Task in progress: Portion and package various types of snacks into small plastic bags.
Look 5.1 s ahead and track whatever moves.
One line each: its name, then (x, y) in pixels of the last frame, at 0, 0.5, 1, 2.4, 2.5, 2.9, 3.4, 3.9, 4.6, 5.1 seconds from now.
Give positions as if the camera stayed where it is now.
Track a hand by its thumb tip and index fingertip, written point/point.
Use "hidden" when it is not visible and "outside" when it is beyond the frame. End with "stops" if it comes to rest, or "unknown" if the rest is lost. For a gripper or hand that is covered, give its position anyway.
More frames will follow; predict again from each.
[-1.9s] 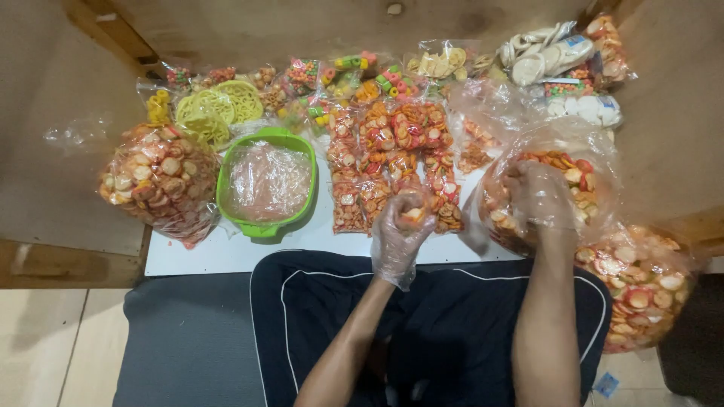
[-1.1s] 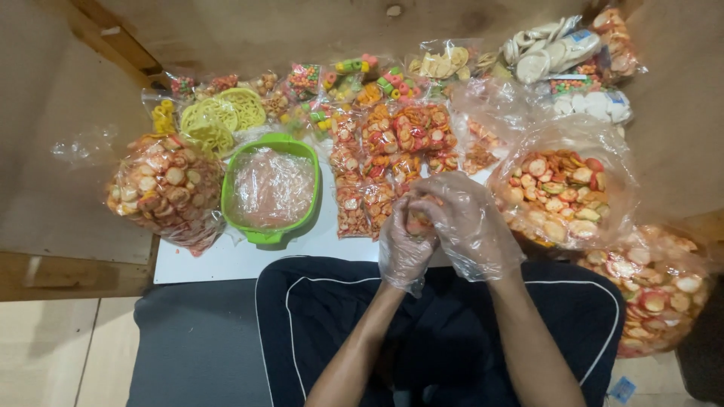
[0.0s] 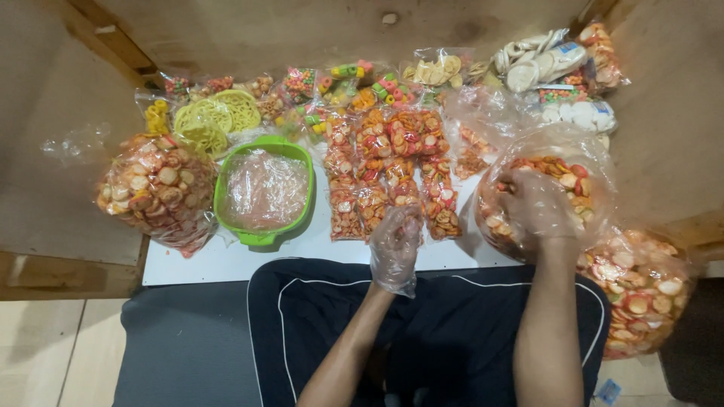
small clear bag of red and white crackers: (404, 227) (406, 218) (417, 228) (409, 221) (411, 220) (414, 226) (423, 219) (408, 218) (407, 218) (414, 220)
left hand: (412, 220)/(419, 210) (424, 219)/(402, 195) (452, 223)/(420, 198) (430, 217)/(409, 197) (430, 218)/(410, 198) (436, 219)/(415, 201) (429, 220)/(418, 199) (431, 224)/(408, 206) (416, 215)/(418, 208) (441, 225)/(412, 203)
right hand: (507, 196)/(496, 180) (524, 191)/(523, 187) (415, 221)/(411, 211) (522, 175)/(526, 184) (533, 177)/(526, 186) (423, 214)/(424, 212) (439, 213)/(435, 203) (528, 179)/(522, 175) (505, 201)/(512, 209) (500, 190)/(507, 174)

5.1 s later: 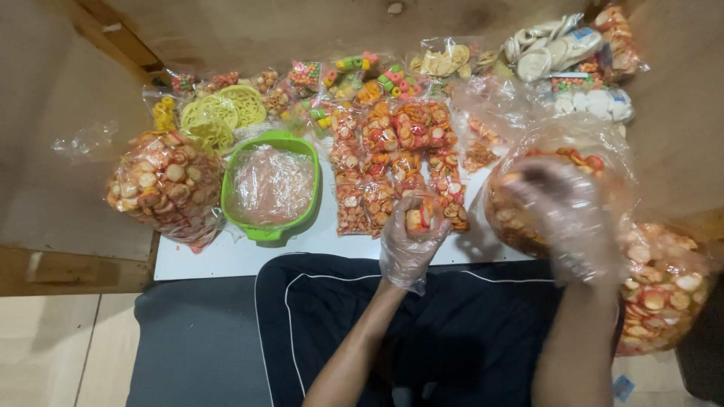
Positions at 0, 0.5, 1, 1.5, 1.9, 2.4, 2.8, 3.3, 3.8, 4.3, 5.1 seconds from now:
small clear bag of red and white crackers: (420, 217) (416, 219) (417, 212) (411, 210) (415, 213) (422, 222) (425, 226) (409, 220) (403, 211) (403, 213) (406, 216)
left hand: (447, 222)/(417, 199) (461, 225)/(418, 195) (443, 216)/(413, 193) (435, 218)/(404, 188) (435, 217)/(419, 198) (449, 222)/(420, 199) (453, 225)/(426, 194) (433, 219)/(411, 199) (427, 217)/(391, 195) (434, 222)/(403, 190) (432, 213)/(413, 196)
right hand: (508, 185)/(516, 169) (421, 231)/(411, 206) (445, 236)/(431, 193) (541, 157)/(542, 152) (513, 181)/(514, 177) (441, 214)/(433, 206) (428, 219)/(433, 219) (529, 183)/(518, 184) (512, 179)/(518, 177) (557, 164)/(554, 157) (551, 150)/(539, 156)

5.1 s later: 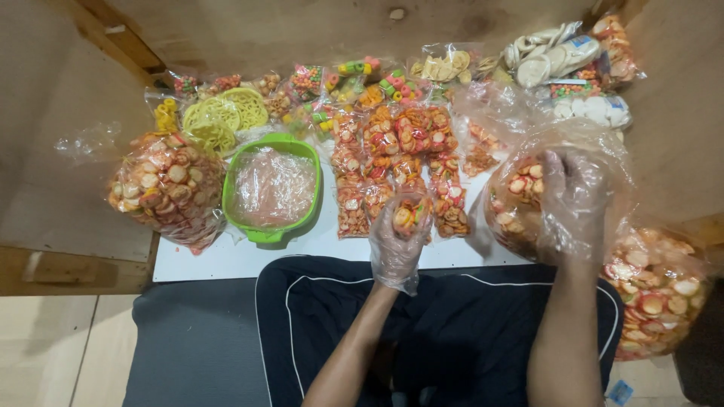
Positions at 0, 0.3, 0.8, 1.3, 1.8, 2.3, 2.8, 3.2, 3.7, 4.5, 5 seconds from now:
small clear bag of red and white crackers: (408, 216) (416, 219) (419, 217) (426, 221) (424, 233) (429, 223) (412, 216) (417, 222) (418, 220) (414, 223) (418, 211)
left hand: (434, 213)/(415, 196) (441, 217)/(424, 202) (439, 218)/(422, 200) (451, 225)/(425, 199) (458, 235)/(432, 199) (456, 230)/(430, 199) (433, 217)/(419, 194) (442, 224)/(419, 204) (444, 220)/(417, 199) (438, 222)/(410, 198) (448, 216)/(417, 192)
right hand: (552, 151)/(540, 157) (504, 194)/(505, 191) (519, 176)/(518, 184) (503, 179)/(487, 183) (429, 228)/(412, 217) (439, 223)/(434, 208) (547, 159)/(540, 155) (512, 184)/(514, 188) (497, 190)/(480, 182) (417, 222)/(409, 226) (433, 225)/(426, 227)

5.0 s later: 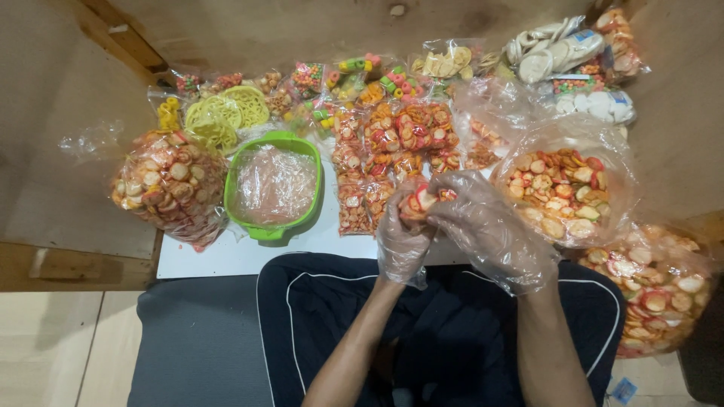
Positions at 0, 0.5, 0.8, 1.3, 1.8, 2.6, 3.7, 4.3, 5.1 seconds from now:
small clear bag of red and white crackers: (420, 206) (410, 214) (403, 211) (416, 214) (421, 214) (423, 227) (414, 220) (405, 220) (397, 213)
left hand: (449, 211)/(418, 188) (443, 210)/(405, 188) (429, 211)/(397, 189) (441, 216)/(414, 197) (448, 222)/(414, 193) (444, 224)/(422, 203) (393, 193)/(399, 184) (384, 194)/(392, 186) (372, 189)/(383, 188)
right hand: (434, 220)/(427, 222) (426, 224)/(430, 236) (539, 161)/(526, 155) (510, 182)/(510, 186) (543, 166)/(540, 158) (422, 225)/(434, 242) (418, 212)/(410, 210) (414, 214)/(410, 215) (411, 210)/(400, 203)

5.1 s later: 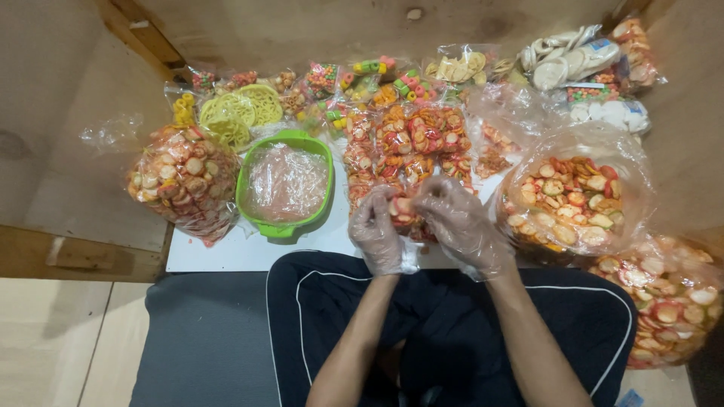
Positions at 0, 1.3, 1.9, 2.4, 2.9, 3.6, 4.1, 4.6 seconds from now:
small clear bag of red and white crackers: (406, 215) (411, 217) (411, 218) (417, 217) (416, 219) (428, 213) (378, 139) (375, 129)
left hand: (382, 189)/(393, 189) (407, 197)/(404, 190) (406, 198)/(405, 192) (417, 203)/(415, 194) (414, 202)/(405, 186) (428, 202)/(425, 192) (367, 116)/(373, 116) (357, 84)/(349, 89)
right hand: (420, 212)/(409, 205) (417, 198)/(413, 197) (410, 202)/(408, 200) (418, 194)/(415, 191) (413, 203)/(408, 197) (426, 190)/(423, 190) (467, 160)/(457, 160) (489, 154)/(475, 182)

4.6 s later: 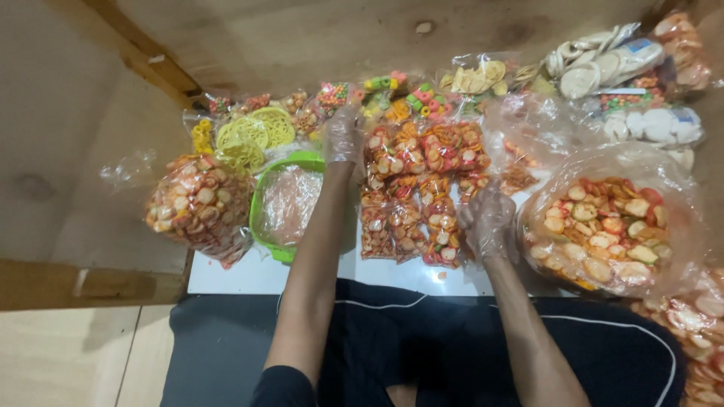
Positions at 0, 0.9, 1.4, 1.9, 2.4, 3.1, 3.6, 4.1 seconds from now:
small empty clear plastic bag: hidden (299, 191) (361, 211) (409, 214) (411, 213) (401, 218) (417, 221) (418, 223)
left hand: (359, 106)/(353, 110) (313, 188)/(301, 190) (331, 196)/(340, 194) (406, 214)/(377, 186) (409, 219)/(400, 217) (400, 218)/(392, 220) (422, 226)/(417, 217) (422, 230)/(422, 230)
right hand: (493, 177)/(478, 207) (468, 177)/(456, 190) (432, 199)/(422, 192) (412, 208)/(416, 208) (421, 210)/(423, 207) (406, 219)/(408, 222) (416, 223)/(414, 229) (418, 218)/(418, 225)

